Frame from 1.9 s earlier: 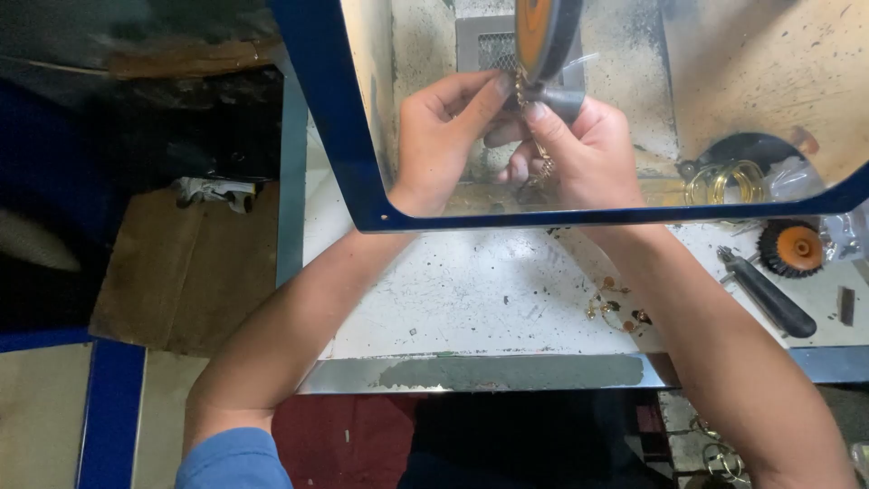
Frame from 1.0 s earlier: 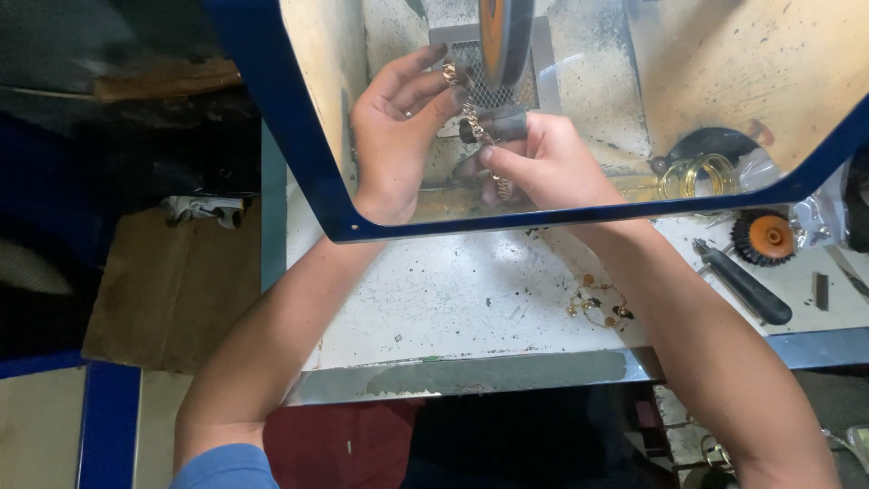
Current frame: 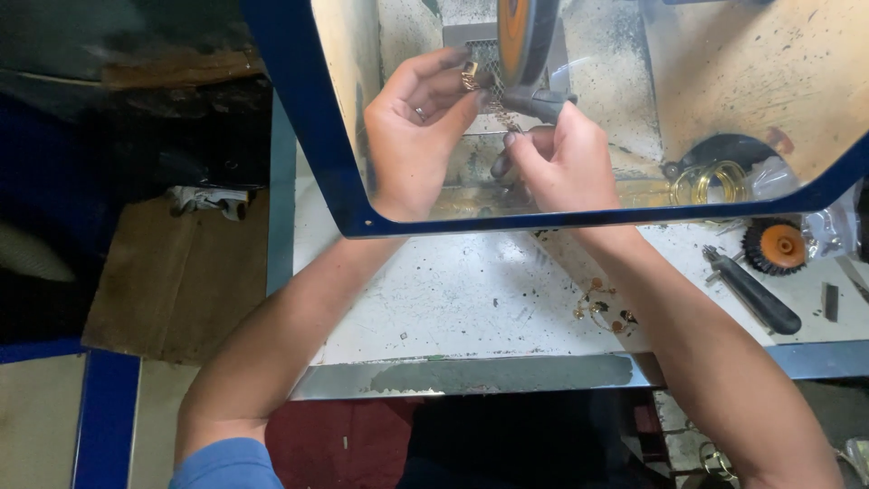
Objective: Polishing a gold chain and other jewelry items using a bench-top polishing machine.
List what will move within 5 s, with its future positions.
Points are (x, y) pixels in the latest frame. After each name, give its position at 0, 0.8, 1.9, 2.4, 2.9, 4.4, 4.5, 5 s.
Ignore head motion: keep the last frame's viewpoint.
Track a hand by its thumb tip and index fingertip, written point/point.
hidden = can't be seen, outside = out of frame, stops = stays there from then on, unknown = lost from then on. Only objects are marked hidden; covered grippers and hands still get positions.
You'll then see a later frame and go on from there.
gold chain bracelet: (497, 109) (515, 94) (508, 123) (519, 95) (502, 86) (480, 91) stops
green polishing compound piece: hidden hidden hidden hidden hidden (520, 134) (523, 114) (511, 93)
left hand: (487, 97)/(462, 54) (500, 99)/(499, 72) (499, 118)/(501, 105) (499, 102)/(493, 89) (487, 84)/(482, 68) (464, 96)/(456, 54) (466, 103)/(460, 59) (476, 102)/(464, 57)
right hand: (514, 139)/(506, 103) (509, 101)/(501, 107) (513, 130)/(538, 147) (530, 103)/(563, 144) (526, 86)/(523, 105) (511, 150)/(531, 97) (512, 131)/(544, 87) (503, 94)/(549, 56)

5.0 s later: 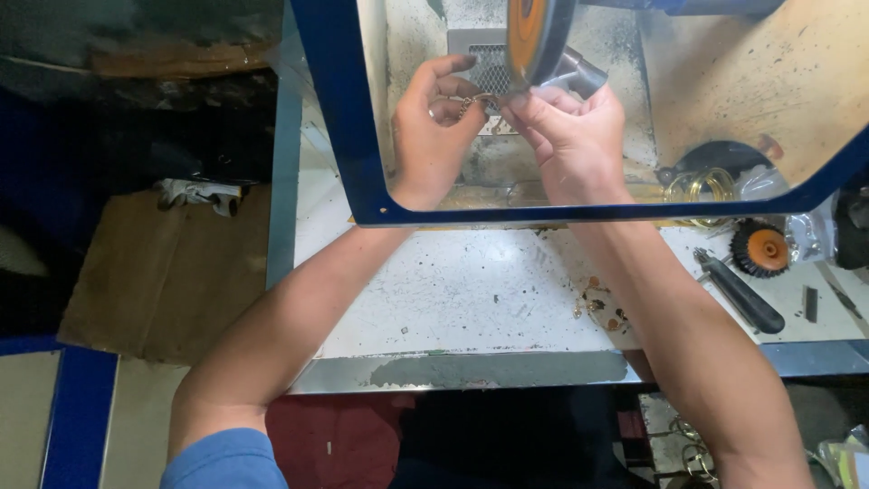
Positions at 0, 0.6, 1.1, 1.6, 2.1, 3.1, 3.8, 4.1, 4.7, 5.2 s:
gold chain bracelet: (482, 98) (488, 97) (489, 92) (519, 94) (506, 82) (535, 97) (511, 83) (501, 76) (528, 101) (538, 89)
left hand: (480, 103)/(471, 59) (476, 101)/(466, 61) (472, 92)/(462, 65) (512, 99)/(497, 93) (506, 84)/(494, 78) (515, 113)/(497, 92) (503, 90)/(484, 85) (493, 84)/(474, 81) (508, 111)/(496, 91) (513, 89)/(478, 97)
right hand: (509, 96)/(553, 62) (527, 90)/(571, 52) (479, 238)/(521, 201) (522, 109)/(516, 132) (515, 93)/(539, 133) (543, 113)/(561, 165) (531, 96)/(562, 148) (519, 90)/(556, 146) (537, 125)/(562, 174) (546, 100)/(570, 162)

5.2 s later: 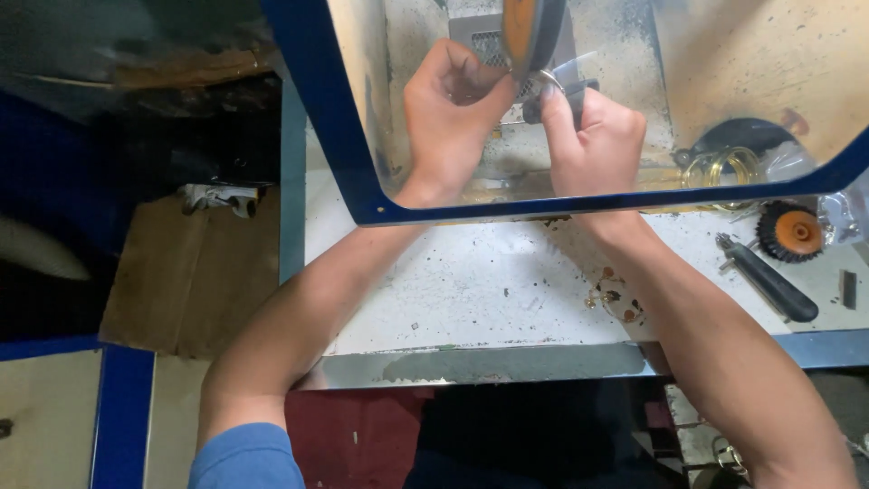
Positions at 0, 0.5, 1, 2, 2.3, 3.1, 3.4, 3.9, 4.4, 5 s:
gold chain bracelet: (540, 75) (494, 64) (488, 71) (507, 104) (508, 111) (533, 72) (537, 73) (509, 68) (534, 98) (518, 73)
left hand: (514, 76)/(477, 87) (485, 74)/(445, 103) (476, 88)/(454, 123) (497, 97)/(498, 84) (514, 115)/(513, 93) (506, 82)/(509, 76) (510, 84)/(513, 87) (494, 77)/(495, 77) (517, 108)/(515, 91) (498, 84)/(498, 87)
right hand: (550, 85)/(578, 148) (518, 75)/(523, 121) (504, 74)/(531, 119) (552, 130)/(519, 103) (511, 125)/(516, 85) (538, 73)/(581, 124) (540, 72)/(574, 126) (517, 73)/(566, 123) (537, 109)/(547, 123) (535, 88)/(560, 121)

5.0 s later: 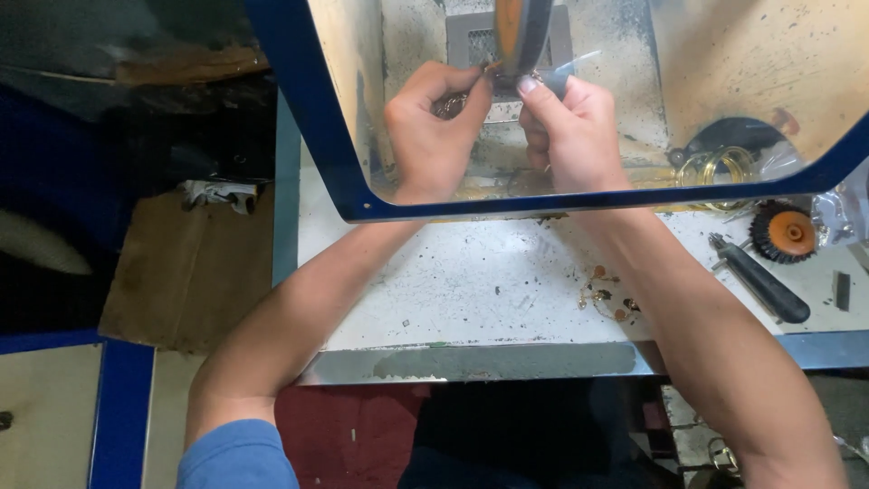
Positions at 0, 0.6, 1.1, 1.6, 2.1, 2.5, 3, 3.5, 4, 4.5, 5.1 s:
gold chain bracelet: (508, 68) (488, 66) (514, 81) (528, 71) (490, 61) (502, 89) (524, 83) (509, 72) (510, 72) (512, 91) (530, 86)
left hand: (488, 79)/(488, 82) (471, 85)/(473, 86) (494, 91)/(488, 84) (493, 81)/(499, 77) (476, 73)/(478, 67) (479, 88)/(481, 67) (520, 82)/(520, 83) (509, 77)/(513, 84) (511, 76)/(514, 83) (504, 88)/(503, 77) (522, 83)/(514, 77)
right hand: (525, 83)/(550, 116) (504, 74)/(531, 114) (527, 109)/(540, 157) (537, 92)/(552, 127) (518, 85)/(530, 127) (530, 129)/(534, 159) (529, 94)/(548, 131) (516, 77)/(529, 113) (519, 78)/(540, 115) (520, 122)/(505, 115) (532, 104)/(554, 140)

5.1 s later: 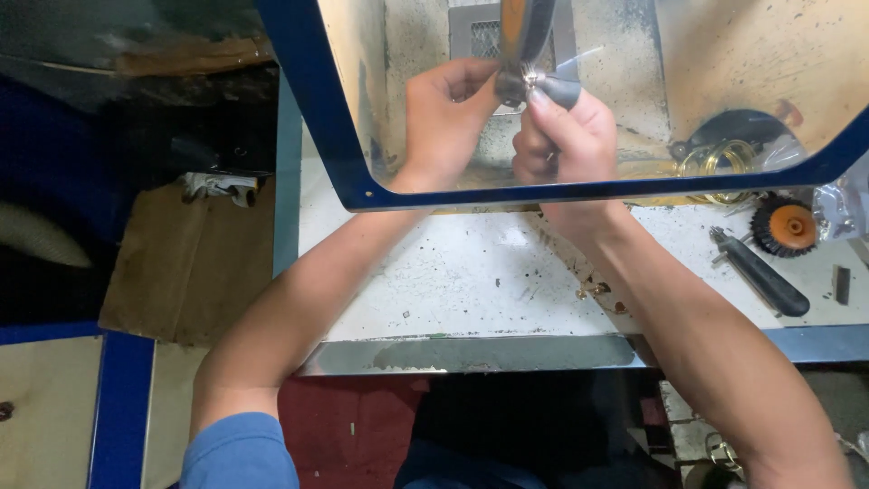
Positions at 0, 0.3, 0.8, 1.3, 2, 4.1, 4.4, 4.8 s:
gold chain bracelet: (528, 77) (530, 65) (522, 65) (504, 65) (499, 90) (479, 98) (480, 96) (480, 87)
left hand: (520, 74)/(513, 68) (518, 68)/(516, 78) (508, 71)/(503, 84) (493, 71)/(483, 92) (480, 75)/(485, 65) (462, 80)/(467, 68) (461, 77)/(467, 68) (465, 76)/(473, 71)
right hand: (530, 96)/(552, 132) (530, 76)/(544, 106) (522, 77)/(534, 104) (505, 75)/(525, 116) (510, 135)/(498, 132) (761, 253)/(771, 249) (529, 227)/(547, 202) (474, 124)/(480, 100)

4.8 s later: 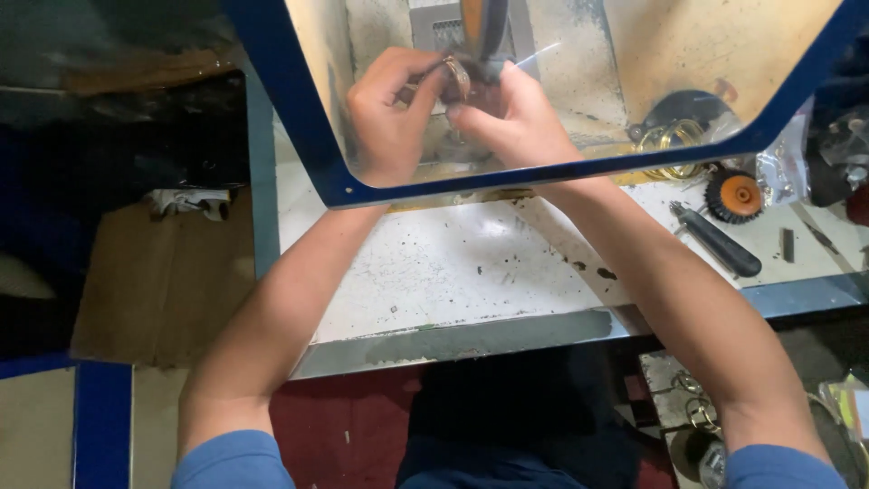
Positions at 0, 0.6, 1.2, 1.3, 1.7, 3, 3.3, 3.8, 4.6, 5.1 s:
gold chain bracelet: (458, 77) (477, 74) (483, 71) (474, 65) (480, 67) (488, 68) (477, 64) (478, 95) (500, 72) (492, 68)
left hand: (443, 68)/(450, 62) (461, 62)/(460, 58) (460, 58)/(458, 64) (462, 54)/(454, 66) (467, 53)/(454, 71) (466, 55)/(459, 73) (456, 54)/(453, 60) (458, 80)/(453, 70) (470, 67)/(472, 60) (467, 59)/(467, 60)
right hand: (455, 113)/(458, 91) (478, 96)/(468, 94) (485, 82)/(475, 79) (479, 79)/(473, 80) (483, 80)/(473, 76) (489, 88)/(487, 87) (483, 93)/(481, 87) (483, 139)/(470, 118) (491, 93)/(490, 88) (485, 85)/(486, 77)

